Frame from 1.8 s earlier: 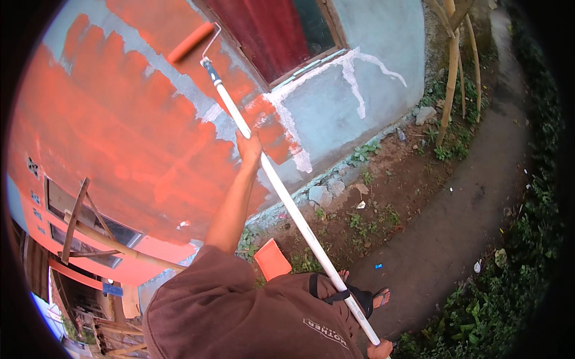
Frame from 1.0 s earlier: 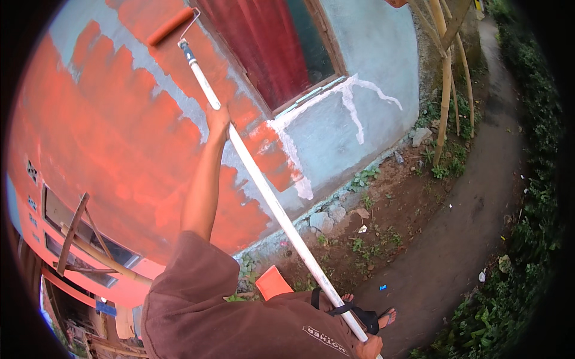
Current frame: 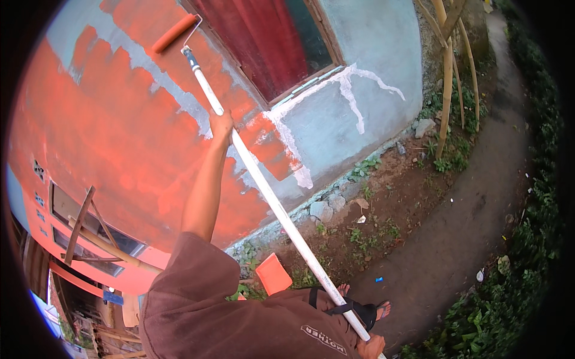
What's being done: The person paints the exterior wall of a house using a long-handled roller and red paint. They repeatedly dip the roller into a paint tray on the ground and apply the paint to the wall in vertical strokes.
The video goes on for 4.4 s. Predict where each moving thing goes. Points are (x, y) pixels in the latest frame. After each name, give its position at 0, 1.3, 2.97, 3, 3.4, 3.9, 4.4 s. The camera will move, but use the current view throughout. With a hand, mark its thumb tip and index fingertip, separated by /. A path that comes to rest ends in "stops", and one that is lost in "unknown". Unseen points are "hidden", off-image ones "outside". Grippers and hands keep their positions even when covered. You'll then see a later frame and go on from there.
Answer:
paint roller on long white pole: (252, 168) (265, 184) (293, 225) (294, 226) (291, 217) (303, 232) (310, 241)
left hand: (229, 109)/(223, 110) (241, 126)/(234, 126) (272, 172)/(264, 169) (273, 172)/(265, 169) (266, 160)/(259, 158) (281, 181)/(273, 177) (291, 192)/(281, 190)
right hand: (361, 337)/(367, 341) (368, 349)/(373, 349) outside outside outside outside outside

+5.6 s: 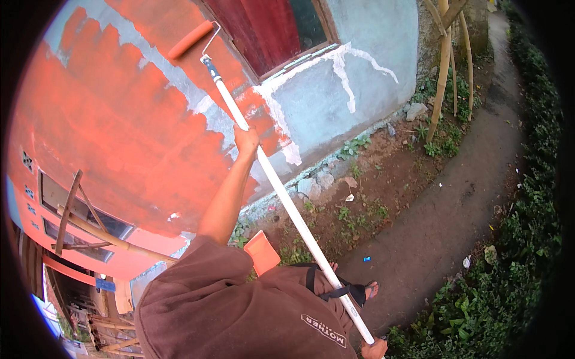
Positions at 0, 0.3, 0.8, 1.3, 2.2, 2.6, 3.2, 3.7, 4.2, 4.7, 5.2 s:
paint roller on long white pole: (274, 180) (286, 199) (284, 194) (216, 107) (183, 80) (184, 82) (205, 103) (206, 106) (198, 95) (222, 126) (198, 84)
left hand: (252, 126)/(245, 124) (264, 146)/(257, 143) (261, 138)/(253, 136) (195, 50)/(189, 52) (165, 27)/(167, 30) (166, 26)/(167, 27) (181, 45)/(183, 47) (185, 48)/(187, 51) (179, 38)/(180, 41) (197, 62)/(198, 65) (176, 27)/(178, 29)
right hand: (366, 344)/(371, 346) (372, 354)/(377, 355) (379, 348)/(382, 349) (353, 298)/(361, 289) (321, 282)/(325, 280) (316, 279)/(321, 280) (335, 300)/(343, 297) (334, 309)/(342, 304) (331, 302)/(340, 298) (346, 324)/(356, 319) (335, 292)/(343, 287)

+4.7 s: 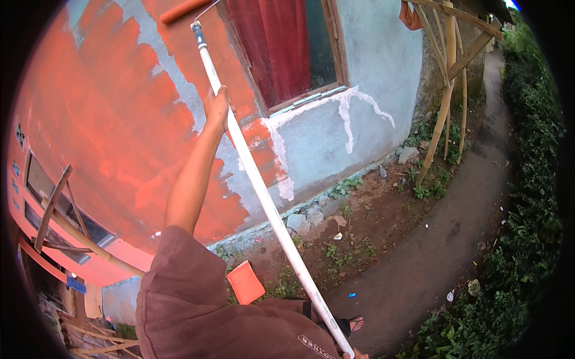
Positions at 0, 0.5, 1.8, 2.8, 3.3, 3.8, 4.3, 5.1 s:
paint roller on long white pole: (247, 161) (231, 112) (305, 229) (282, 193) (311, 243) (319, 257) (319, 260) (301, 247)
left hand: (225, 86)/(224, 88) (209, 41)/(209, 44) (283, 173)/(283, 173) (255, 126)/(255, 127) (289, 189)/(288, 187) (300, 210)/(296, 207) (303, 216)/(302, 216) (281, 198)/(278, 196)
right hand: (345, 354)/(353, 349) (338, 325)/(344, 321) outside (374, 358)/outside outside outside outside unknown

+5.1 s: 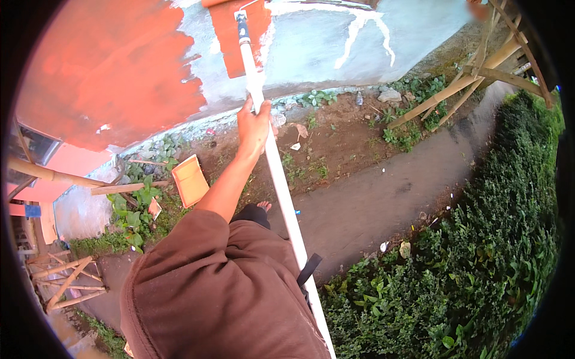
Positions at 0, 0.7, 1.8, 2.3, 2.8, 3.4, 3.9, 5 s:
paint roller on long white pole: (277, 171) (278, 180) (270, 181) (248, 134) hidden hidden (190, 93) (239, 207)
left hand: (268, 103)/(263, 99) (269, 127)/(267, 128) (260, 119)/(256, 115) (235, 35)/(233, 33) unknown
right hand: outside outside outside (307, 336)/(308, 346) (279, 281)/(277, 286) (252, 149)/(257, 188) (278, 313)/(279, 317) outside

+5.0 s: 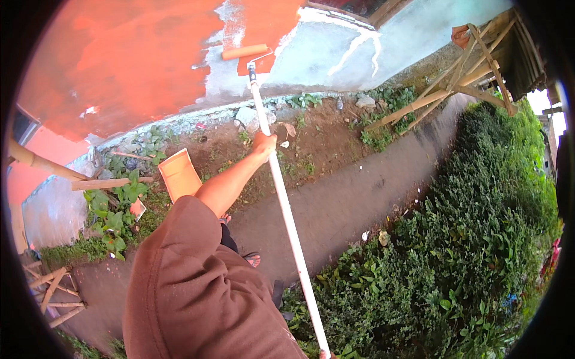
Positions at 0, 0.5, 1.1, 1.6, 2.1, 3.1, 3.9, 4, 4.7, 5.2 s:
paint roller on long white pole: (280, 188) (273, 181) (272, 157) (313, 90) (284, 173) (270, 148) (275, 93) (275, 102) (262, 156) (254, 160)
left hand: (274, 136)/(271, 141) (265, 139)/(264, 143) (274, 84)/(263, 80) (324, 4)/(320, 8) (279, 108)/(277, 111) (267, 76)/(261, 81) outside outside (255, 84)/(251, 89) (249, 91)/(245, 94)
right hand: (323, 352)/(329, 358) (326, 357)/outside (296, 342)/(299, 344) (311, 310)/(311, 314) (320, 344)/(325, 344) (297, 333)/(299, 338) (307, 325)/(309, 322) (308, 327)/(310, 325) (308, 337)/(311, 342) (302, 341)/(306, 346)

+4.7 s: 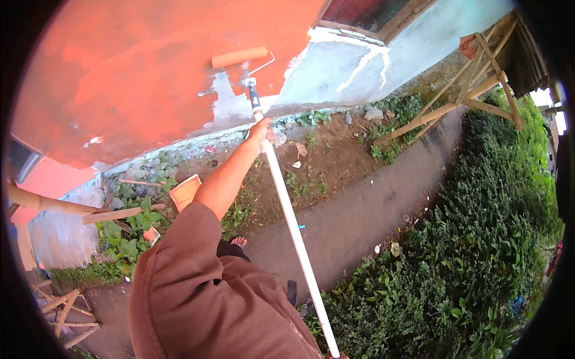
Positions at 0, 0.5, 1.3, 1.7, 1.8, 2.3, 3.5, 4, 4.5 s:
paint roller on long white pole: (285, 199) (277, 203) (294, 206) (254, 289) (244, 298) (220, 303) (207, 295) (208, 291) (206, 290)
left hand: (271, 120)/(267, 125) (264, 125)/(261, 130) outside (205, 202)/(204, 217) (208, 220)/(208, 231) (214, 260)/(217, 264) (213, 257)/(213, 260) (212, 250)/(212, 251) (212, 250)/(213, 252)
right hand: (331, 356)/outside outside (310, 324)/(312, 327) outside outside outside outside outside/(220, 356) outside/(216, 357)

